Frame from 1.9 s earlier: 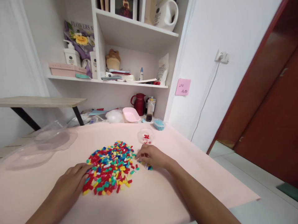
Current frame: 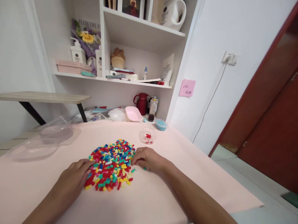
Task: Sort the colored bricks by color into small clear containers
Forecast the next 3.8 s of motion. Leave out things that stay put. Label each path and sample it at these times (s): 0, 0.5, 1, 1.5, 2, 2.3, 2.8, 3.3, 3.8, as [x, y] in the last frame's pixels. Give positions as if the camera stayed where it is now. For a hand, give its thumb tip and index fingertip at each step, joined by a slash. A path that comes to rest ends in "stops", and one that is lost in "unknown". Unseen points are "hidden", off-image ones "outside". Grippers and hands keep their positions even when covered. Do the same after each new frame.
small red brick: [132, 164] [136, 152] hidden hidden hidden hidden hidden hidden hidden
small red brick: hidden hidden hidden [130, 176] [130, 176] [133, 171] [144, 151] hidden hidden
right hand: [136, 164]/[132, 167] [140, 151]/[138, 152] [156, 132]/[154, 129] [133, 174]/[132, 171] [137, 172]/[132, 165] [136, 174]/[135, 171] [144, 154]/[143, 153] [156, 130]/[156, 126] [153, 135]/[152, 142]

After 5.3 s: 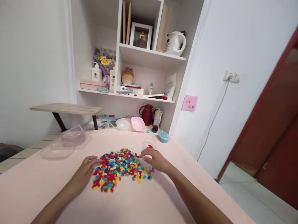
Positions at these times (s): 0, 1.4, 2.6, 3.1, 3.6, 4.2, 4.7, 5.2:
small red brick: hidden hidden hidden hidden [142, 177] [142, 177] [155, 148] hidden
left hand: [94, 163]/[101, 163] [112, 180]/[118, 179] [112, 179]/[117, 178] [112, 180]/[118, 178] stops
right hand: [144, 159]/[139, 159] [147, 175]/[141, 171] [148, 181]/[141, 176] [147, 180]/[139, 177] [149, 182]/[143, 180] [149, 182]/[144, 180] [156, 150]/[156, 150] [154, 151]/[151, 151]

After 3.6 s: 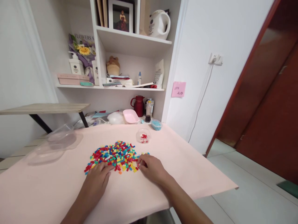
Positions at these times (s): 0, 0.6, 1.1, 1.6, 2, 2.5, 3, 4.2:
small red brick: [138, 164] [138, 165] [148, 137] hidden hidden hidden hidden hidden
right hand: [145, 167]/[139, 167] [145, 167]/[140, 167] [149, 138]/[149, 138] [147, 139]/[145, 140] [142, 173]/[136, 166] [141, 167]/[139, 167] [149, 130]/[149, 130] [141, 163]/[137, 163]

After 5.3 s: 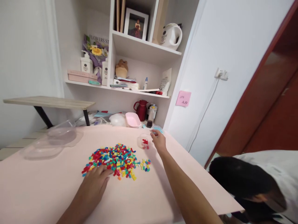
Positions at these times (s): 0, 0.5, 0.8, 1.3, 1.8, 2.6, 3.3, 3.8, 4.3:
small red brick: hidden hidden hidden hidden hidden [136, 170] [148, 137] hidden hidden
right hand: [151, 134]/[150, 132] [141, 155]/[138, 157] [148, 154]/[145, 156] [141, 160]/[134, 159] [143, 166]/[134, 167] [138, 170]/[134, 169] [149, 140]/[148, 139] [143, 153]/[140, 153] [144, 171]/[140, 171]

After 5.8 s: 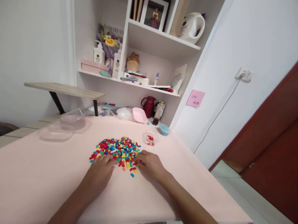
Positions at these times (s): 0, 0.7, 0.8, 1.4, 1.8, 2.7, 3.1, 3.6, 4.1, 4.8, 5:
small red brick: [136, 164] [157, 133] [158, 132] hidden hidden hidden hidden hidden hidden hidden hidden
small red brick: hidden hidden hidden hidden [131, 170] [148, 137] hidden hidden hidden hidden hidden
small red brick: hidden hidden hidden hidden hidden hidden hidden [132, 170] [132, 170] [141, 157] [153, 132]
right hand: [139, 164]/[135, 164] [159, 134]/[157, 135] [159, 133]/[158, 133] [132, 170]/[135, 162] [137, 168]/[137, 168] [151, 140]/[149, 140] [150, 141]/[147, 141] [136, 169]/[131, 171] [136, 169]/[132, 172] [145, 156]/[141, 158] [156, 134]/[153, 134]

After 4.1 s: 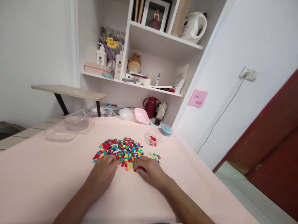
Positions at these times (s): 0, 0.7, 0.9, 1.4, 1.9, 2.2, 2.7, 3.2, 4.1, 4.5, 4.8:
small red brick: [135, 170] [143, 157] [156, 133] hidden hidden hidden hidden hidden hidden hidden hidden
small red brick: hidden hidden hidden hidden hidden [142, 153] [142, 153] [151, 140] hidden hidden hidden
right hand: [139, 169]/[134, 172] [148, 156]/[144, 158] [158, 135]/[155, 134] [148, 155]/[140, 154] [149, 154]/[143, 153] [146, 155]/[143, 154] [144, 155]/[141, 155] [153, 142]/[151, 142] [142, 162]/[139, 160] [142, 164]/[139, 164] [143, 160]/[141, 158]

